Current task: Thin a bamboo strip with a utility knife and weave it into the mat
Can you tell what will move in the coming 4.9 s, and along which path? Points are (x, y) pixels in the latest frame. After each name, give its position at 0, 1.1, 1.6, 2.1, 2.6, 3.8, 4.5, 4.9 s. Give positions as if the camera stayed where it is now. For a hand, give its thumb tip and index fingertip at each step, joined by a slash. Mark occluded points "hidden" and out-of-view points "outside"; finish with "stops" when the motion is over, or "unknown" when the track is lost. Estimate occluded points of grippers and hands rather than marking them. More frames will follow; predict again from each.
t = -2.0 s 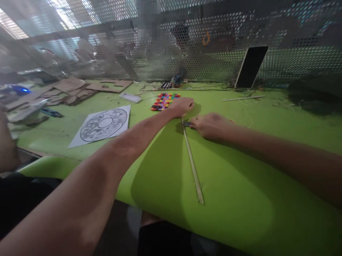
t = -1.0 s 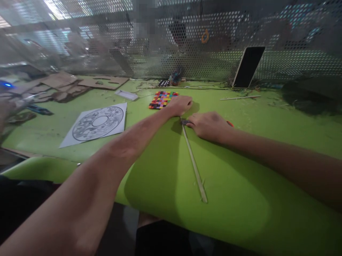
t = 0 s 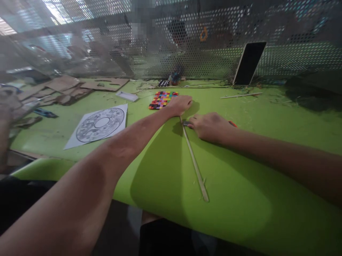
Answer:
thin bamboo strip: (193, 158) (193, 156) (193, 156) (193, 156) (192, 157) (192, 152) (191, 148) (186, 151)
red and black utility knife: (194, 125) (193, 124) (192, 124) (192, 124) (193, 129) (201, 144) (204, 123) (205, 123)
left hand: (191, 101)/(189, 105) (191, 101)/(188, 106) (191, 101)/(188, 105) (191, 100)/(188, 105) (191, 101)/(188, 105) (190, 101)/(188, 105) (188, 97)/(187, 103) (186, 108)/(180, 111)
right hand: (192, 124)/(193, 127) (193, 123)/(189, 123) (198, 125)/(189, 124) (196, 124)/(190, 125) (201, 127)/(190, 128) (200, 144)/(200, 145) (200, 123)/(203, 121) (200, 124)/(203, 122)

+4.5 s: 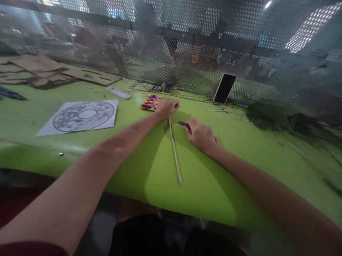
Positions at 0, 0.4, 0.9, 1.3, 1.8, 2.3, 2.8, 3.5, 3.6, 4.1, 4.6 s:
thin bamboo strip: (175, 149) (170, 151) (157, 153) (190, 149) (181, 139) (151, 149) (163, 156) (181, 155) (182, 156) (181, 161) (179, 167)
red and black utility knife: (188, 127) (189, 127) (190, 128) (190, 128) (192, 126) (191, 126) (191, 127) (182, 133) (183, 133) (188, 133) (188, 133)
left hand: (178, 104)/(175, 109) (174, 113)/(169, 115) (169, 112)/(169, 114) (174, 105)/(173, 111) (173, 101)/(173, 103) (171, 101)/(172, 106) (173, 103)/(174, 109) (172, 104)/(173, 110) (173, 104)/(172, 111) (172, 110)/(170, 114) (169, 115)/(171, 116)
right hand: (185, 126)/(188, 126) (185, 128)/(188, 127) (184, 129)/(187, 127) (185, 128)/(187, 126) (188, 127)/(190, 125) (187, 127)/(189, 125) (187, 127)/(189, 126) (177, 135)/(179, 131) (178, 134)/(180, 130) (182, 134)/(183, 130) (183, 133)/(183, 129)

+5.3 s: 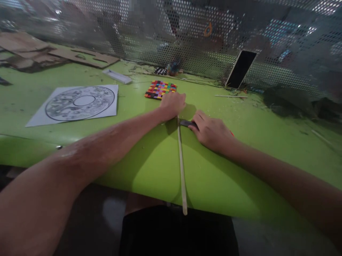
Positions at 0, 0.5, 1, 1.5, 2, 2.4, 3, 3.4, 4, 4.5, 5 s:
thin bamboo strip: (181, 158) (204, 135) (209, 128) (223, 145) (222, 149) stops
red and black utility knife: (193, 125) (227, 121) (237, 144) (245, 156) (239, 157) (243, 163) (243, 159) (242, 159) (243, 163) stops
left hand: (183, 100)/(182, 100) (181, 101)/(177, 103) (192, 129)/(189, 129) (204, 163)/(210, 162) (207, 163)/(214, 159) (208, 164)/(214, 160) (208, 163)/(213, 158) (208, 164)/(212, 159) (207, 165)/(216, 159) (207, 165)/(214, 160) (209, 168)/(212, 162)
right hand: (190, 125)/(193, 124) (224, 122)/(223, 122) (246, 148)/(229, 142) (240, 155)/(231, 144) (243, 163)/(227, 152) (241, 170)/(225, 157) (253, 167)/(228, 154) (259, 167)/(229, 154) (247, 172)/(226, 158) (246, 171)/(227, 157) (250, 170)/(229, 158)

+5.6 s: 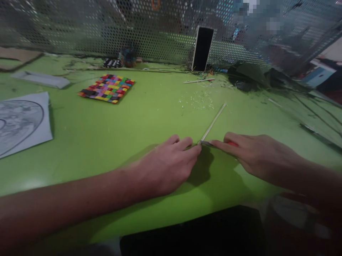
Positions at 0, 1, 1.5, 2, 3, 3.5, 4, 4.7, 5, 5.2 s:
thin bamboo strip: (203, 139) (201, 142) (202, 141) (203, 141) (202, 141) (198, 140) (195, 120) (205, 113) (204, 109) (204, 110)
red and black utility knife: (226, 144) (226, 142) (224, 144) (223, 145) (241, 133) (258, 136) (230, 111) (203, 116) stops
left hand: (193, 162)/(194, 156) (190, 161)/(196, 152) (189, 161)/(196, 152) (188, 161)/(197, 151) (188, 158)/(197, 154) (197, 143)/(194, 146) (199, 118)/(191, 126) (203, 115)/(200, 125) (201, 114)/(198, 124) (198, 114)/(198, 124)
right hand: (237, 148)/(209, 142) (237, 144)/(213, 135) (236, 150)/(209, 141) (236, 149)/(209, 140) (240, 134)/(231, 122) (262, 131)/(251, 131) (224, 112)/(225, 118) (206, 113)/(203, 117) (207, 111)/(203, 114) (210, 109)/(205, 113)

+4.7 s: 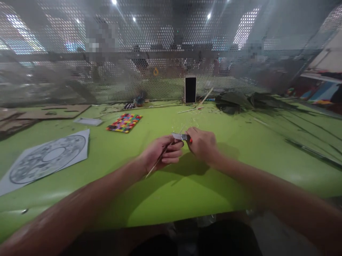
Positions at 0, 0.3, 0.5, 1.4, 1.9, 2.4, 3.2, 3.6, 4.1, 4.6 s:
thin bamboo strip: (178, 136) (178, 133) (179, 134) (178, 134) (179, 139) (179, 138) (179, 135) (181, 141) (180, 136) (181, 142)
red and black utility knife: (187, 138) (186, 137) (186, 137) (190, 133) (204, 122) (187, 136) (187, 137) (198, 129) (187, 138) (200, 128)
left hand: (179, 137)/(173, 144) (178, 137)/(173, 144) (177, 137)/(174, 143) (177, 137)/(173, 145) (178, 140)/(174, 148) (180, 142)/(181, 148) (182, 142)/(183, 144) (183, 145)/(185, 149) (182, 143)/(182, 146) (183, 146)/(184, 151)
right hand: (188, 135)/(188, 138) (189, 133)/(188, 136) (190, 132)/(190, 135) (195, 130)/(194, 133) (206, 123)/(205, 123) (191, 134)/(190, 138) (191, 135)/(190, 138) (199, 130)/(198, 133) (191, 136)/(191, 139) (201, 129)/(201, 131)

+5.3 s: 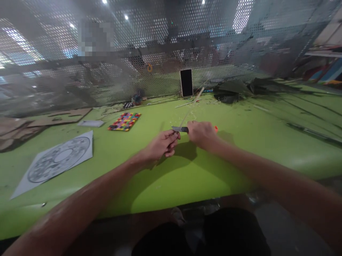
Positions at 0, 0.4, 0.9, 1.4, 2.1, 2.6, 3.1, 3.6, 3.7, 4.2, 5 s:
thin bamboo strip: (177, 131) (177, 132) (180, 138) (177, 136) (177, 135) (176, 133) (178, 135) (174, 136) (173, 142) (173, 140) (172, 143)
red and black utility knife: (187, 129) (188, 129) (205, 114) (188, 129) (191, 125) (188, 128) (206, 112) (197, 117) (195, 119) (186, 134) (196, 122)
left hand: (179, 135)/(180, 140) (179, 135)/(179, 140) (181, 140)/(182, 145) (178, 137)/(184, 138) (179, 136)/(180, 141) (178, 135)/(180, 141) (178, 140)/(183, 141) (181, 136)/(184, 136) (181, 135)/(184, 140) (179, 136)/(178, 144) (179, 141)/(179, 148)
right hand: (191, 127)/(191, 131) (193, 127)/(192, 130) (206, 116)/(206, 118) (190, 129)/(192, 130) (194, 124)/(194, 128) (193, 127)/(191, 130) (206, 113)/(207, 116) (191, 120)/(192, 121) (190, 121)/(190, 123) (189, 133)/(188, 136) (199, 124)/(200, 127)

